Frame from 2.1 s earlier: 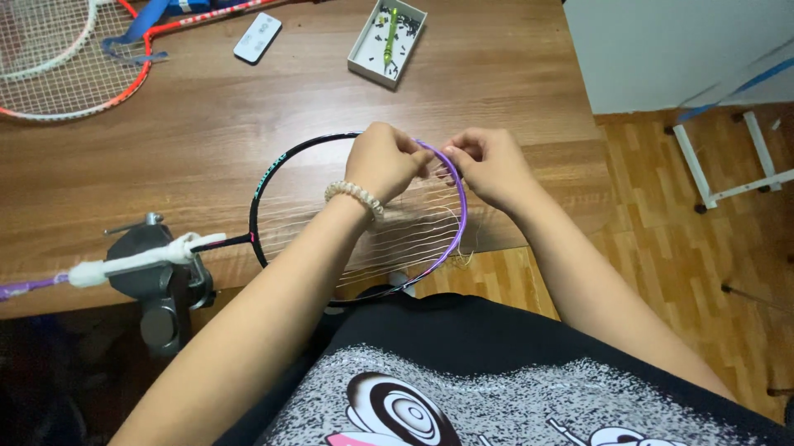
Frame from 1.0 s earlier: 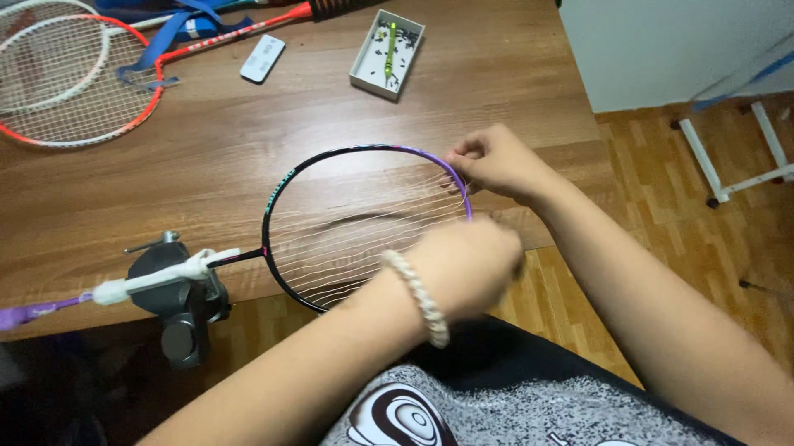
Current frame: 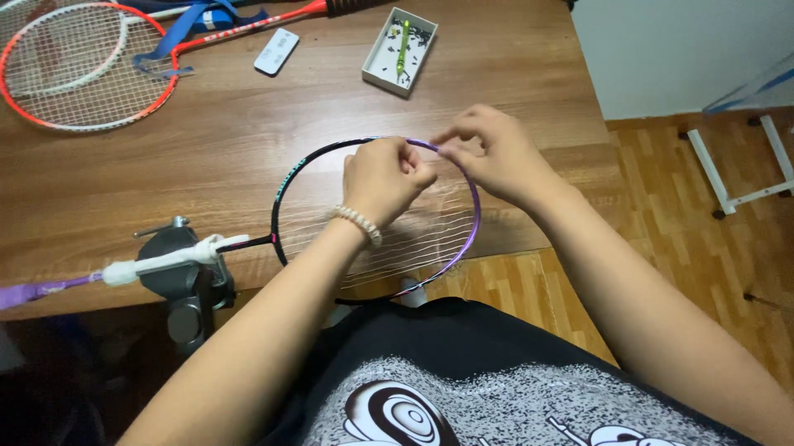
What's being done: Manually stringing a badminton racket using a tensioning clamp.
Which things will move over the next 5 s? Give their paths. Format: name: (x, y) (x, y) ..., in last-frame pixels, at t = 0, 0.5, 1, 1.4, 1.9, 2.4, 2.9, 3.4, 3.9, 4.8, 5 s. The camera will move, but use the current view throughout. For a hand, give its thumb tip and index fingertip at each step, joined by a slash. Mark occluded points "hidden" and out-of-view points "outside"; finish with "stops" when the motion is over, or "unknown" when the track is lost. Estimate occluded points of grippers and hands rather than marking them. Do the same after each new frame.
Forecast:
thin white racket string: (440, 173) (459, 175) (433, 188) (343, 175) (409, 184) (421, 177) (423, 174) (424, 173) (429, 175) (429, 180) (424, 185)
left hand: (428, 169)/(417, 175) (426, 183)/(416, 174) (413, 147)/(413, 154) (333, 171)/(335, 171) (272, 178)/(282, 180) (280, 195)/(283, 184) (283, 192)/(285, 184) (284, 194)/(289, 184) (285, 182)/(290, 181) (226, 172)/(243, 179) (234, 176)/(230, 179)
right hand: (445, 149)/(440, 141) (490, 111)/(477, 111) (442, 151)/(438, 147) (341, 178)/(344, 175) (284, 185)/(291, 183) (308, 187)/(313, 184) (309, 187)/(314, 186) (311, 188)/(316, 187) (295, 190)/(302, 190) (288, 193)/(296, 194) (286, 194)/(294, 196)

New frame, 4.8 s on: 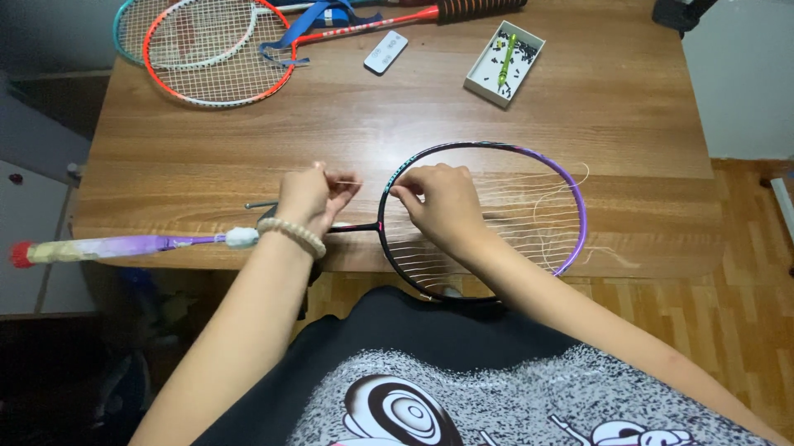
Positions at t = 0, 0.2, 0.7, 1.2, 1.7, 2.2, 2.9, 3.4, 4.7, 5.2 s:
thin white racket string: (527, 192) (523, 196) (350, 195) (221, 255) (181, 289) (180, 372) (175, 322) (131, 184) (243, 311) (229, 314)
left hand: (326, 163)/(341, 171) (332, 168)/(331, 170) (33, 210)/(28, 200) (100, 208)/(117, 213) (57, 202)/(93, 213) (168, 229)/(196, 247) (121, 221)/(165, 242) outside (218, 228)/(237, 214) (209, 229)/(230, 265)
right hand: (392, 189)/(397, 192) (391, 191)/(395, 193) (373, 195)/(385, 185) (257, 255)/(253, 256) (273, 222)/(250, 219) (221, 341)/(212, 365) (278, 264)/(263, 264) (373, 167)/(344, 165) (245, 306)/(240, 312) (263, 292)/(247, 307)

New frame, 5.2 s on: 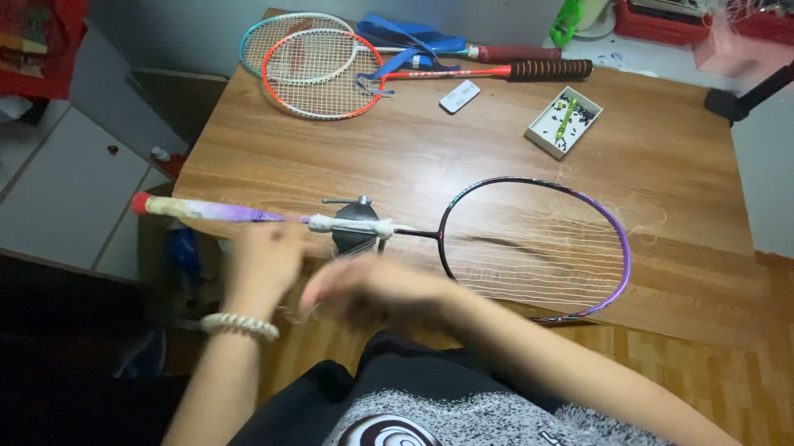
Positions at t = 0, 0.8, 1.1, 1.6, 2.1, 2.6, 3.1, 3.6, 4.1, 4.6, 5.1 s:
thin white racket string: (298, 297) (302, 263) (326, 272) (404, 248) (393, 248) (329, 273) (292, 268) (314, 287) (288, 289) (316, 289) (290, 291)
left hand: (299, 220)/(304, 256) (247, 172)/(266, 170) (282, 191)/(297, 184) (420, 222)/(414, 245) (404, 217)/(402, 236) (316, 228)/(346, 250) (263, 194)/(270, 196) (348, 229)/(343, 267) (217, 229)/(239, 258) (328, 209)/(343, 210) (284, 201)/(292, 227)
right hand: (334, 284)/(318, 294) (419, 209)/(427, 220) (417, 221)/(424, 233) (414, 224)/(408, 240) (404, 218)/(395, 232) (289, 324)/(284, 341) (371, 223)/(352, 223) (285, 350)/(271, 377) (442, 209)/(417, 194) (345, 297)/(331, 293) (349, 287)/(327, 280)

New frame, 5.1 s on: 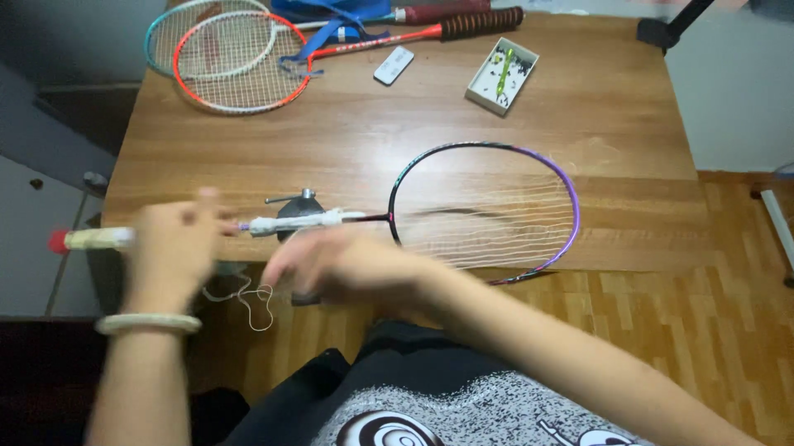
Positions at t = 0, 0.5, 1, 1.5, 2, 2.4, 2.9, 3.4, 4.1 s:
thin white racket string: (248, 291) (245, 262) (280, 302) (199, 276) (211, 301) (304, 248) (351, 231) stops
left hand: (226, 200)/(242, 226) (62, 149)/(108, 158) (324, 230)/(338, 249) outside/(23, 264) (32, 334)/(68, 328) (239, 189)/(240, 157) (396, 166)/(396, 172) (388, 166)/(391, 170) (388, 169)/(392, 172)
right hand: (305, 275)/(281, 272) (386, 180)/(362, 181) (273, 339)/(274, 365) (354, 182)/(361, 169) (336, 213)/(350, 210) (342, 232)/(356, 230) (356, 236)/(371, 231) stops

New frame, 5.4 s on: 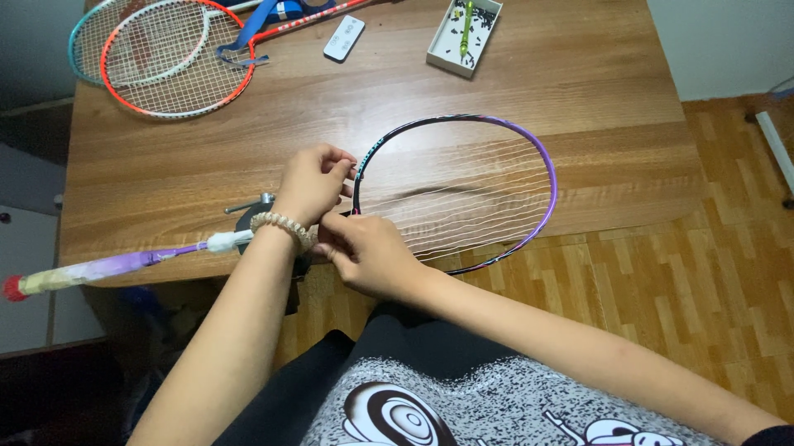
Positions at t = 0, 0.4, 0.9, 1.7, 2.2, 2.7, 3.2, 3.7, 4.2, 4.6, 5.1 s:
thin white racket string: (316, 235) (316, 237) (303, 244) (401, 171) (342, 191) (313, 220) (304, 244) (304, 253) (302, 259) stops
left hand: (346, 163)/(353, 163) (357, 165)/(362, 155) (358, 170)/(374, 171) (463, 84)/(468, 91) (486, 116)/(483, 115) (508, 80)/(508, 79) (556, 97)/(556, 92) (497, 143)/(495, 139) (509, 141)/(501, 138) (506, 142)/(499, 141) (512, 137)/(502, 135)
right hand: (320, 248)/(325, 237) (318, 248)/(327, 237) (331, 253)/(329, 237) (332, 254)/(336, 254) (418, 252)/(408, 237) (520, 133)/(516, 120) (520, 140)/(511, 137) (525, 143)/(514, 127) (523, 142)/(510, 128) (526, 142)/(513, 127) (527, 134)/(515, 118)

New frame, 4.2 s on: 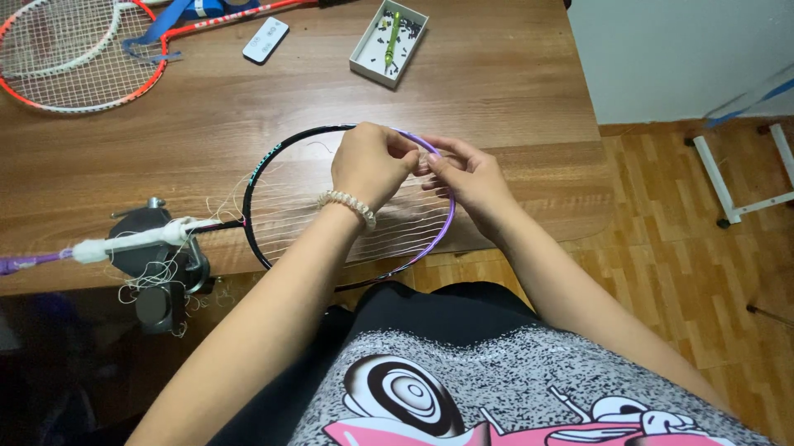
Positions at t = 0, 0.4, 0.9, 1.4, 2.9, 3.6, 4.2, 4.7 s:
thin white racket string: (174, 270) (176, 271) (173, 273) (180, 270) (195, 307) (221, 341) (217, 275) (227, 275)
left hand: (416, 155)/(411, 151) (413, 156)/(409, 154) (420, 151)/(411, 149) (434, 152)/(412, 146) (158, 298)/(160, 301) (226, 356)/(254, 367) (193, 283)/(145, 270) (152, 311)/(137, 297)
right hand: (429, 156)/(422, 141) (433, 158)/(426, 141) (436, 149)/(429, 132) (482, 119)/(487, 116) (499, 134)/(507, 132) (509, 134)/(517, 129) (535, 133)/(545, 131) (527, 137)/(533, 134)

